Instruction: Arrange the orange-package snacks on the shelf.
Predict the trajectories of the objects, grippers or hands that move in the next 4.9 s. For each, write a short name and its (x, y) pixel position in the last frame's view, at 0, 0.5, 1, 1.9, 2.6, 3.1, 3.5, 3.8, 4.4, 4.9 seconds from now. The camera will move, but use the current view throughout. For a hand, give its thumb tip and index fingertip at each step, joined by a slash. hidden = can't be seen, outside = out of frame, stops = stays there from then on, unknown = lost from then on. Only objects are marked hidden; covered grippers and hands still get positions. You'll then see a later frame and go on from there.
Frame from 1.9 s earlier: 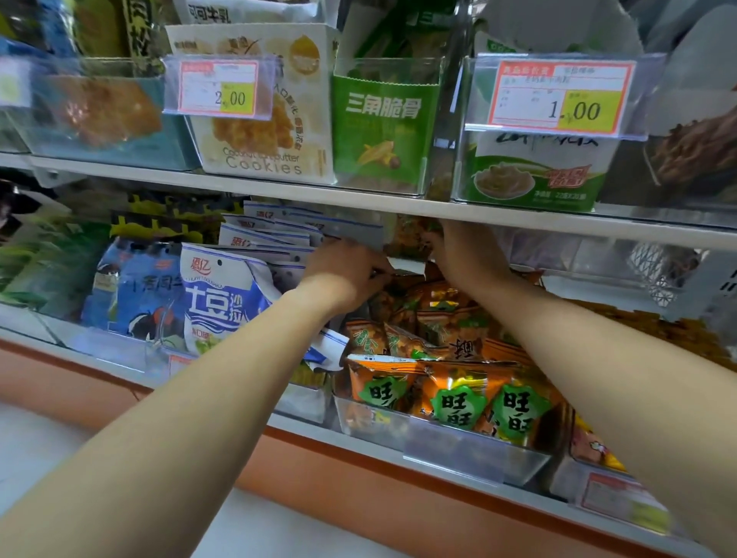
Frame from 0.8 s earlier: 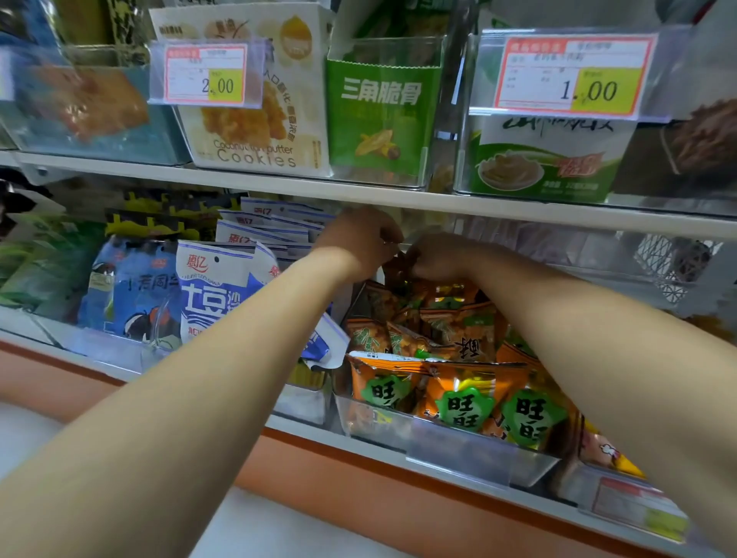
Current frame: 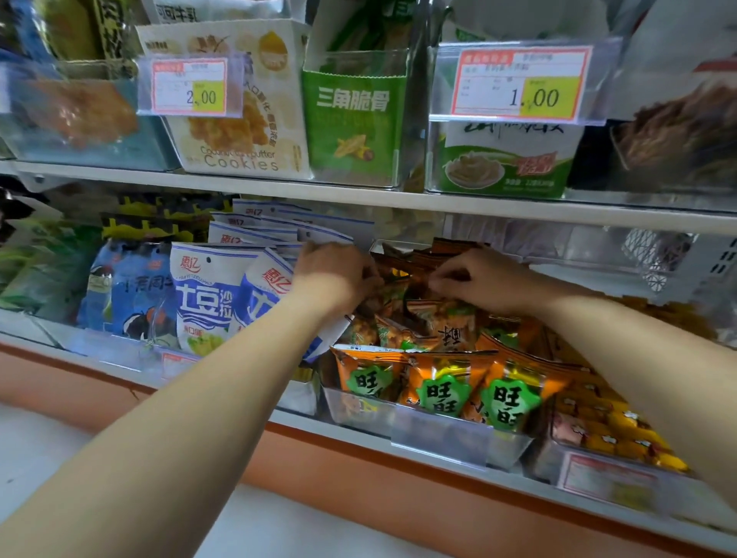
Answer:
orange snack packet: (444, 323) (449, 320) hidden hidden hidden (466, 327) (440, 325) (440, 324) (560, 306) (533, 305)
orange snack packet: (510, 397) (510, 397) (510, 397) (510, 397) (507, 397) (508, 399) (521, 410) stops
left hand: (381, 271)/(374, 278) (389, 269)/(394, 268) (359, 311)/(361, 298) (373, 361)/(380, 335) (455, 376)/(440, 311) (440, 373)/(437, 344) (441, 378)/(434, 322) (436, 378)/(424, 334) (507, 329)/(460, 267) (506, 299)/(492, 242)
right hand: (426, 289)/(422, 280) (435, 299)/(447, 295) (407, 359)/(400, 321) (426, 396)/(423, 342) (491, 399)/(495, 344) (486, 395)/(479, 343) (445, 333)/(444, 306) (444, 334)/(442, 288) (614, 304)/(627, 292) (602, 315)/(611, 263)

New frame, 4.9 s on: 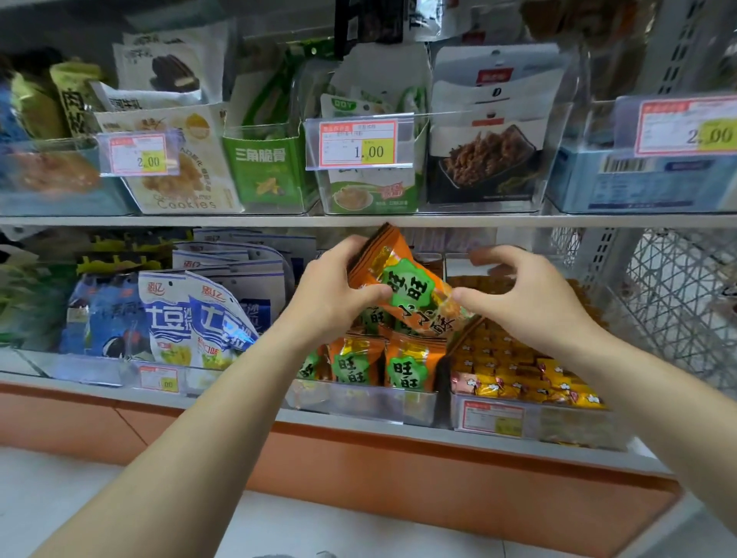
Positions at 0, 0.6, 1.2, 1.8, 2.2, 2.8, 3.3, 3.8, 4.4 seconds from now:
orange snack packet: (412, 290) (424, 279) (383, 306) (387, 321) (390, 324) hidden hidden hidden hidden
orange snack packet: hidden hidden (349, 323) (349, 323) (356, 320) (334, 304) (311, 272) (346, 271) (342, 314)
orange snack packet: (306, 366) (306, 366) (305, 355) (306, 361) (306, 361) (306, 361) (306, 361) (314, 360) (297, 351)
left hand: (392, 288)/(378, 247) (340, 317)/(349, 306) (341, 303)/(339, 305) (346, 307)/(351, 306) (355, 326)/(358, 322) (318, 268)/(322, 265) (243, 268)/(250, 269) (313, 340)/(308, 320) (278, 329)/(294, 326)
right hand: (451, 292)/(465, 254) (413, 281)/(434, 240) (383, 285)/(388, 274) (392, 316)/(379, 293) (385, 327)/(378, 309) (376, 315)/(381, 319) (338, 274)/(364, 235) (350, 275)/(370, 218) (329, 305)/(320, 282)

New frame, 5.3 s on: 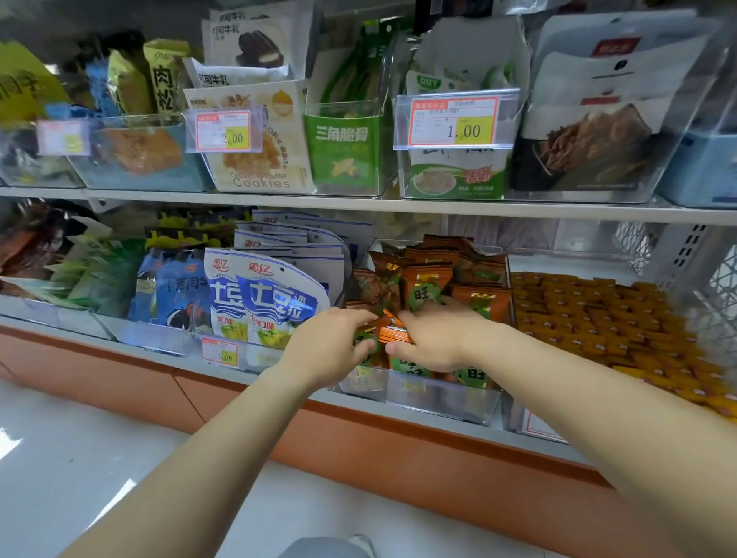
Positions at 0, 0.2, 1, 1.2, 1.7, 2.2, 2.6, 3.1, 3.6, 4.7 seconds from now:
orange snack packet: (368, 351) (371, 342) hidden hidden hidden (384, 333) stops
orange snack packet: (471, 375) (471, 375) (471, 361) (471, 361) (473, 359) (477, 357) (485, 363) (489, 361) (474, 358) (468, 365)
orange snack packet: hidden hidden hidden hidden hidden hidden hidden (476, 304) (498, 283) (486, 321)
left hand: (376, 336)/(376, 310) (385, 344)/(380, 300) (439, 344)/(425, 279) (434, 347)/(422, 307) (425, 361)/(416, 300) (407, 347)/(393, 289) (445, 356)/(433, 282) (487, 370)/(475, 315) (461, 359)/(456, 324) (469, 290)/(473, 285)
right hand: (384, 346)/(401, 322) (403, 324)/(415, 273) (453, 341)/(457, 299) (451, 344)/(448, 295) (454, 363)/(442, 283) (459, 359)/(459, 306) (453, 304)/(448, 307) (463, 323)/(459, 299) (518, 249)/(508, 232) (471, 362)/(473, 310)

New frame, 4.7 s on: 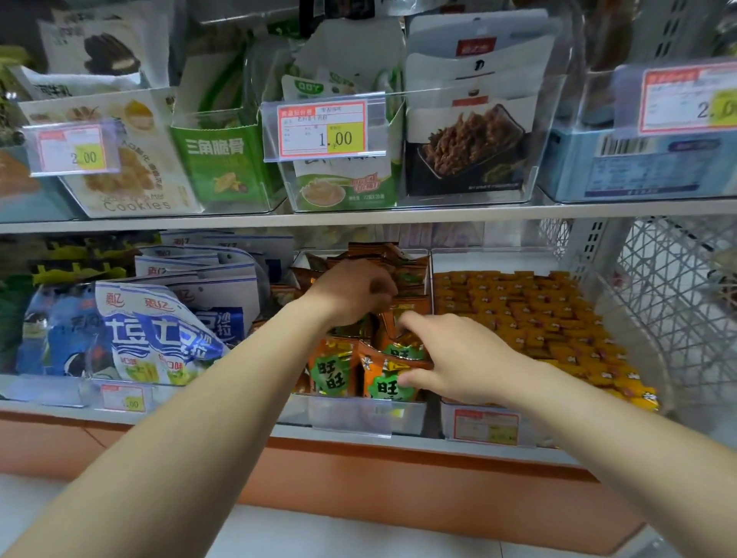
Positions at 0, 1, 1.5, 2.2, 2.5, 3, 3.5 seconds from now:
orange snack packet: (391, 379) (388, 379) (387, 372) (384, 370) (388, 361) (389, 366) (393, 371)
orange snack packet: (404, 331) (400, 320) (402, 301) hidden hidden hidden hidden
left hand: (390, 298)/(396, 292) (393, 299)/(391, 303) (392, 298)/(396, 280) (359, 340)/(358, 310) (353, 317)/(355, 302) (352, 329)/(348, 302) (398, 338)/(384, 290)
right hand: (391, 376)/(392, 320) (387, 368)/(376, 312) (391, 357)/(382, 319) (372, 355)/(380, 321) (375, 318)/(375, 302) (370, 326)/(380, 288) (419, 320)/(434, 284)

